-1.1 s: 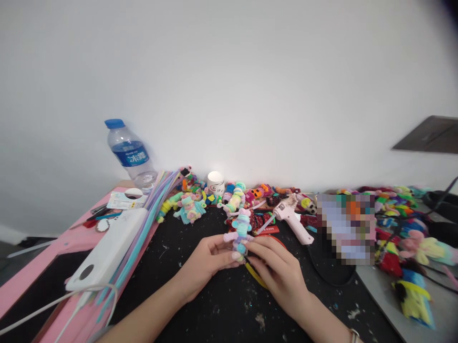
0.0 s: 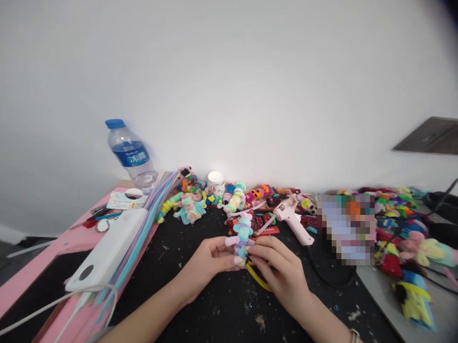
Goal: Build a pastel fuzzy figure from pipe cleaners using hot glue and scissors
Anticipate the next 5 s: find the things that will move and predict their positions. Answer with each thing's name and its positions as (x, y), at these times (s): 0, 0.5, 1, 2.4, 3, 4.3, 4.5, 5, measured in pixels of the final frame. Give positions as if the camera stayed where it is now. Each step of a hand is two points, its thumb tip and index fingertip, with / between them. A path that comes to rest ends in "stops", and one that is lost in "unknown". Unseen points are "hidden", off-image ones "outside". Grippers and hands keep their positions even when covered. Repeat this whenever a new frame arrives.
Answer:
pastel fuzzy pipe-cleaner figure: (243, 240) (240, 233) (244, 238) (263, 239) (249, 255) (213, 212) (212, 212) (219, 217)
long pale pink pipe cleaner: (248, 210) (248, 210) (248, 210) (248, 210) (248, 210) (237, 211) (246, 201) (249, 212)
left hand: (245, 261)/(248, 244) (239, 249)/(242, 233) (244, 259)/(245, 244) (223, 231)/(217, 251) (251, 285)/(241, 255) (221, 227)/(218, 218) (222, 227)/(218, 219) (225, 233)/(225, 221)
right hand: (255, 257)/(246, 251) (269, 244)/(262, 231) (262, 246)/(258, 254) (264, 238)/(264, 238) (250, 255)/(257, 258) (243, 209)/(238, 210) (254, 201)/(247, 198) (259, 208)/(261, 221)

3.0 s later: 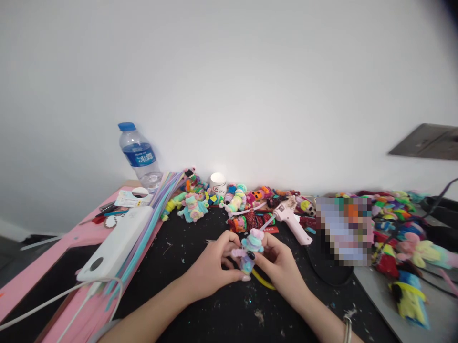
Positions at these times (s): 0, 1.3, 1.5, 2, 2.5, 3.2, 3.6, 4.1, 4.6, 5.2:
pastel fuzzy pipe-cleaner figure: (249, 252) (215, 211) (214, 211) (221, 215) (229, 227) (219, 215) (223, 219) (227, 223) (230, 227) (230, 226)
long pale pink pipe cleaner: (249, 211) (238, 209) (247, 199) (250, 208) (242, 238) (261, 237) (265, 231) (267, 230) (270, 235) (270, 234)
left hand: (251, 279)/(242, 251) (223, 225)/(220, 216) (223, 225)/(220, 217) (226, 230)/(227, 219) (234, 244)/(238, 229) (224, 227)/(226, 224) (229, 233)/(232, 227) (234, 241)/(239, 228) (236, 244)/(241, 234) (239, 247)/(241, 238)
right hand: (250, 251)/(257, 254) (244, 208)/(239, 210) (254, 201)/(248, 197) (259, 207)/(261, 219) (248, 238)/(247, 249) (268, 231)/(254, 228) (250, 235)/(246, 232) (247, 234)/(246, 243) stops

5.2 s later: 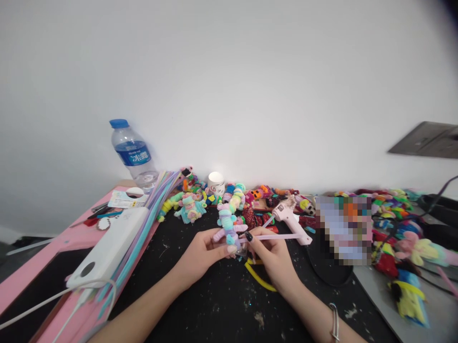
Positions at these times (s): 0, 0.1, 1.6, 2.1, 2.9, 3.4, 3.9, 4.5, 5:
pastel fuzzy pipe-cleaner figure: (228, 228) (228, 229) (226, 230) (230, 238) (230, 243) (233, 246) (232, 245) (232, 244) (219, 227)
long pale pink pipe cleaner: (270, 236) (270, 237) (292, 244) (278, 245) (278, 250) (288, 256) (288, 255) (287, 256) (290, 251)
left hand: (238, 249)/(240, 239) (238, 249)/(240, 237) (235, 246)/(238, 231) (239, 254)/(242, 232) (229, 235)/(239, 236) (232, 239)/(243, 242) (231, 239)/(242, 242) (232, 239)/(242, 244) (224, 229)/(227, 222)
right hand: (247, 236)/(247, 245) (250, 233)/(250, 246) (266, 227)/(274, 233) (254, 234)/(257, 233) (247, 240)/(248, 242) (247, 241)/(250, 253) (247, 240)/(252, 251) (247, 240)/(252, 252) (255, 234)/(257, 245)

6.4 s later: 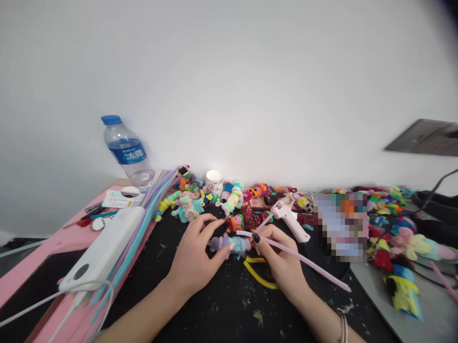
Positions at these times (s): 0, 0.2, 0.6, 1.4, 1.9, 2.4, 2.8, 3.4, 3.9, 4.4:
pastel fuzzy pipe-cleaner figure: (230, 245) (232, 255) (231, 256) (237, 258) (235, 259) (235, 258) (232, 256) (216, 256) (214, 254) (191, 232)
long pale pink pipe cleaner: (294, 254) (286, 263) (257, 233) (282, 248) (274, 243) (276, 241) (251, 212) (246, 205) (247, 209) (187, 183)
scissors with red and yellow handles: (252, 258) (252, 258) (252, 258) (252, 258) (252, 258) (252, 258) (255, 254) (236, 261) (234, 260) (265, 249)
left hand: (227, 243)/(226, 223) (231, 248)/(236, 240) (215, 225)/(217, 233) (236, 255)/(242, 251) (232, 248)/(238, 253) (233, 252)/(241, 258) (223, 235)/(230, 241) (215, 235)/(225, 233) (215, 236)/(226, 233) (185, 205)/(188, 201)
right hand: (256, 237)/(258, 248) (246, 246)/(252, 260) (252, 244)/(255, 259) (251, 246)/(252, 253) (257, 239)/(259, 248) (256, 240)/(258, 246) (269, 263)/(259, 252) (254, 272)/(236, 247) (254, 273)/(236, 245) (268, 257)/(278, 260)

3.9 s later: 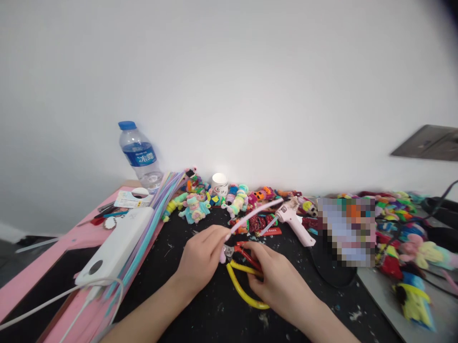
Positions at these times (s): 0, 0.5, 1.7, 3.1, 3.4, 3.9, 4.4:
pastel fuzzy pipe-cleaner figure: (223, 254) (201, 231) stops
long pale pink pipe cleaner: (253, 212) (196, 185) (253, 206) (233, 204) (241, 201) stops
scissors with red and yellow handles: (240, 262) (271, 251) (268, 265) (271, 254) (282, 243) (286, 240) (271, 255)
small pink pipe-cleaner snippet: hidden (235, 250) (235, 250) (235, 250) (235, 250) (235, 251) (227, 226)
left hand: (221, 238)/(232, 235) (194, 206)/(196, 202) (226, 232)/(229, 246) (218, 224)/(223, 227) (219, 227)/(226, 211) (231, 248)/(234, 254) (222, 228)/(225, 231)
right hand: (260, 276)/(242, 247) (274, 260)/(284, 263) (271, 277)/(279, 276) (272, 275)/(277, 262) (275, 254)/(285, 252) (279, 251)/(288, 250) (272, 270)/(278, 264)

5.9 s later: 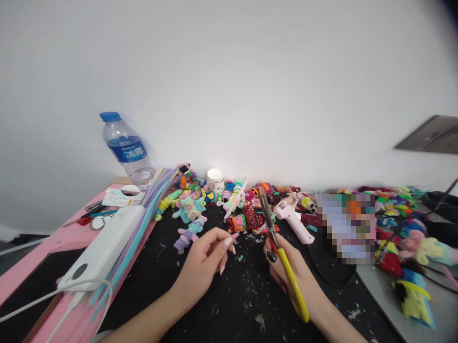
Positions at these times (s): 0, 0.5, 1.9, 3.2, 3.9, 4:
scissors with red and yellow handles: (277, 244) (258, 266) (260, 270) (267, 248) stops
small pink pipe-cleaner snippet: (234, 236) (223, 225) (229, 230) (245, 259) (245, 250) (243, 251)
left hand: (231, 238)/(234, 249) (219, 228)/(223, 233) (226, 232)/(229, 244) (242, 257)/(244, 274) (216, 215)/(218, 215) (217, 213)/(218, 214)
right hand: (266, 253)/(270, 257) (260, 276)/(264, 272) (256, 280)/(268, 291) (256, 264)/(242, 261) (255, 256)/(243, 252) (254, 256)/(243, 253)

